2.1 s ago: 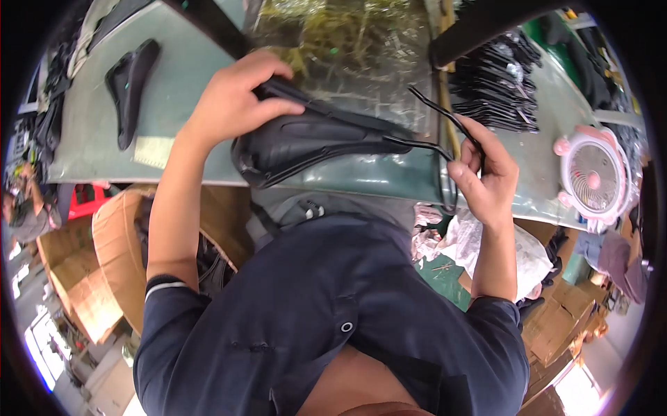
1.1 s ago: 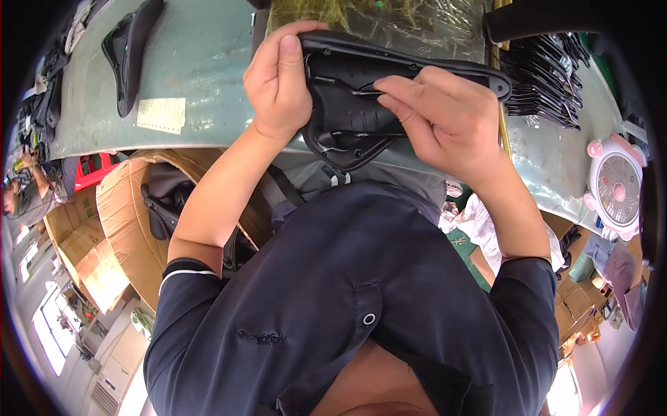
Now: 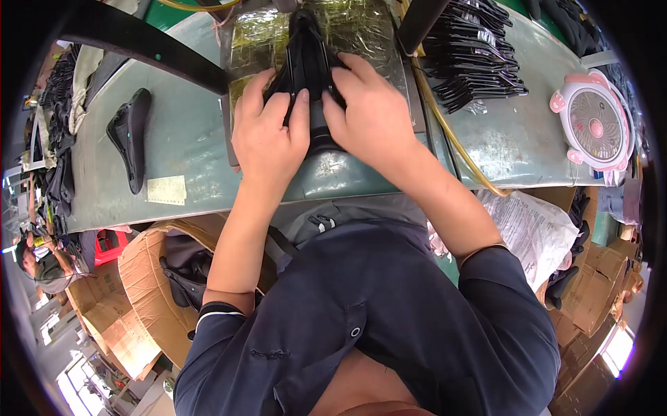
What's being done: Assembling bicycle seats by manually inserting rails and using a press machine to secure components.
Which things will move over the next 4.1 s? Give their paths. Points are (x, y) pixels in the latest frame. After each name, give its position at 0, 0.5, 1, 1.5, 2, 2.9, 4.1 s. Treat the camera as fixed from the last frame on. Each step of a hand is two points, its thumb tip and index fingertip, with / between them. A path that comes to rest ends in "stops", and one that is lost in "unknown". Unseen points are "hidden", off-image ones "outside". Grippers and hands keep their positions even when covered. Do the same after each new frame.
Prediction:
black bicycle saddle: (308, 88) (307, 65) (321, 89) outside hidden hidden hidden
black metal saddle rail: (308, 64) (302, 35) (329, 69) hidden hidden hidden hidden
black bicycle saddle: (130, 135) (130, 135) (130, 135) (130, 126) (147, 147) (306, 156) (317, 146)
black metal saddle rail: hidden hidden hidden hidden hidden (513, 55) (321, 153)
left hand: (299, 95)/(287, 99) (293, 60)/(277, 59) (285, 89)/(275, 70) (144, 143)/(130, 142) (162, 171)/(151, 171) (293, 153)/(278, 112) (239, 118)/(256, 107)
right hand: (320, 103)/(333, 78) (306, 56)/(329, 30) (381, 73)/(368, 33) (533, 11)/(519, 8) (513, 80)/(501, 48) (523, 73)/(524, 44) (323, 144)/(319, 133)

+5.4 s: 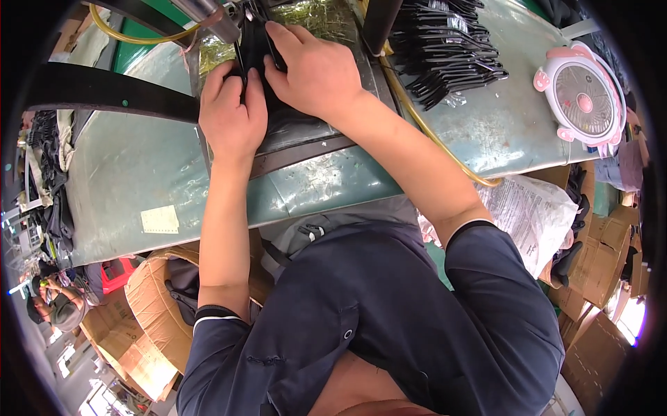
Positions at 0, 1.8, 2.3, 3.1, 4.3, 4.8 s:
black bicycle saddle: hidden hidden hidden (204, 193) (294, 163) (283, 170)
black metal saddle rail: hidden hidden hidden (521, 62) (307, 172) (289, 167)
black bicycle saddle: hidden (189, 311) (203, 307) hidden hidden hidden
left hand: (255, 74)/(245, 85) (222, 300)/(225, 305) (272, 296)/(251, 292) (269, 186)/(258, 161) (215, 149)/(227, 135) (219, 144)/(234, 132)
right hand: (269, 64)/(275, 29) (510, 65)/(495, 41) (504, 77)/(484, 44) (544, 79)/(540, 55) (311, 158)/(310, 150) (282, 156)/(285, 147)

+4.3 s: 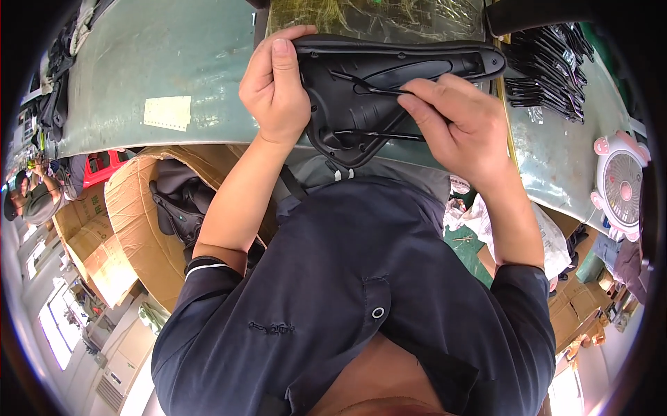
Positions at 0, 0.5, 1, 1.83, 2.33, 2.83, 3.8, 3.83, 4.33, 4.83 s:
black bicycle saddle: (375, 94) (363, 95) (391, 22) outside (386, 9) (589, 116) hidden hidden hidden hidden
black metal saddle rail: (394, 111) (377, 96) outside outside outside hidden hidden hidden hidden hidden
black bicycle saddle: (207, 199) (207, 199) (207, 199) (207, 199) (207, 199) (207, 199) (207, 199) (207, 199) (216, 188) (136, 220)
black metal saddle rail: hidden hidden hidden hidden hidden hidden hidden hidden (608, 89) (559, 96)
left hand: (283, 39)/(302, 30) (290, 36)/(311, 30) (367, 44)/(329, 5) outside outside (414, 95)/(424, 38) (180, 224)/(174, 232) (192, 227)/(185, 236) (236, 182)/(223, 181) (158, 210)/(149, 211)
right hand: (404, 98)/(409, 89) (373, 80)/(382, 71) (405, 38)/outside outside outside (545, 104)/(549, 86) (583, 84)/(576, 55) (583, 83)/(577, 55) unknown

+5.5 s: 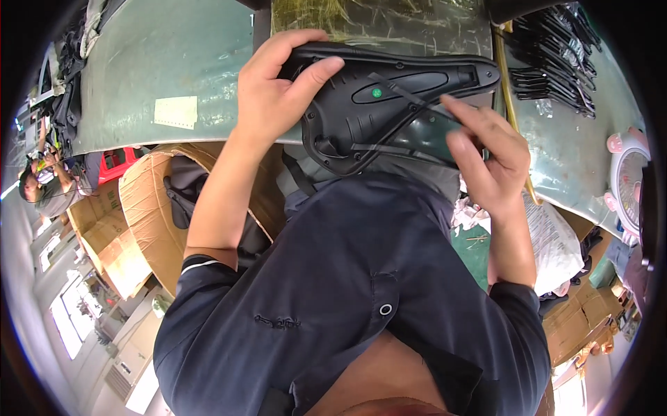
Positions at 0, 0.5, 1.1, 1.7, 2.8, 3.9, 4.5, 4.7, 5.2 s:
black bicycle saddle: (370, 104) (366, 109) (374, 104) outside hidden hidden hidden hidden hidden
black metal saddle rail: (427, 130) (391, 128) (385, 103) outside hidden hidden hidden hidden hidden
black bicycle saddle: hidden hidden hidden hidden hidden (284, 264) (152, 153) (256, 86) (352, 99)
black metal saddle rail: hidden hidden hidden hidden hidden hidden (575, 97) (543, 87) (428, 117)
left hand: (334, 62)/(323, 38) (281, 56)/(297, 42) (327, 70)/(332, 48) outside (340, 65)/(359, 38) (269, 263)/(260, 269) (184, 177)/(169, 184) (389, 126)/(374, 114) (334, 71)/(323, 36)
right hand: (439, 141)/(446, 95) (405, 116)/(400, 98) (385, 85)/(385, 70) outside (609, 79)/(598, 63) unknown

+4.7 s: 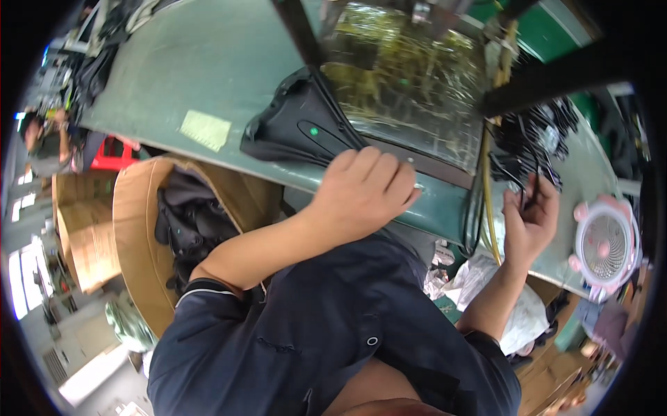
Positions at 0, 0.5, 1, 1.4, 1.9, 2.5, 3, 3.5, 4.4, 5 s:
black bicycle saddle: (307, 130) (368, 163) (377, 166) (371, 168) (373, 173) (400, 85) (400, 71) (407, 85) (595, 127) (597, 101)
black metal saddle rail: (518, 172) (427, 187) (393, 181) (381, 178) (384, 174) (419, 64) (422, 46) (425, 64) hidden hidden
left hand: (397, 189)/(391, 177) (364, 138)/(366, 108) (340, 107)/(351, 97) (332, 104)/(348, 98) (355, 130)/(364, 112) (404, 84)/(389, 87) (403, 63)/(389, 65) (399, 79)/(383, 49) (370, 142)/(385, 125) (164, 157)/(160, 156)
right hand: (507, 196)/(533, 175) (446, 189)/(451, 169) (408, 178)/(407, 162) (392, 173)/(391, 160) (394, 164)/(391, 153) (421, 98)/(440, 75) (422, 76)/(440, 56) (444, 87)/(470, 69) (591, 144)/(582, 133) (536, 189)/(547, 164)

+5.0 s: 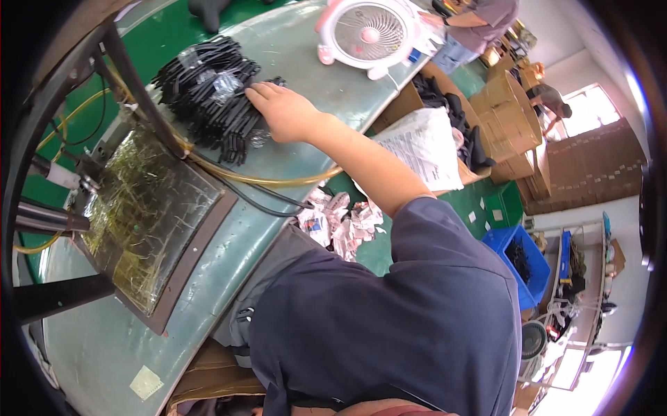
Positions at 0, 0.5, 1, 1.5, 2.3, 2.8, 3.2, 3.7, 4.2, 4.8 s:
black bicycle saddle: hidden hidden hidden (172, 312) (181, 275) (191, 276) (184, 292) (194, 276) (197, 274) (140, 235)
black metal saddle rail: hidden hidden (219, 125) (223, 178) (198, 264) (193, 279) (176, 289) hidden hidden (125, 221)
left hand: outside outside (149, 414)/outside (133, 320)/(113, 310) (130, 297)/(130, 280) (134, 297)/(138, 278) (129, 301)/(130, 286) (164, 290)/(155, 277) (169, 286)/(163, 289) (141, 247)/(142, 257)
right hand: (267, 115)/(246, 95) (266, 110)/(255, 102) (253, 140)/(239, 111) (248, 203)/(233, 167) (196, 250)/(186, 248) (187, 271)/(180, 266) (169, 283)/(169, 279) (178, 287)/(161, 273) (182, 282)/(159, 265) (156, 231)/(136, 209)

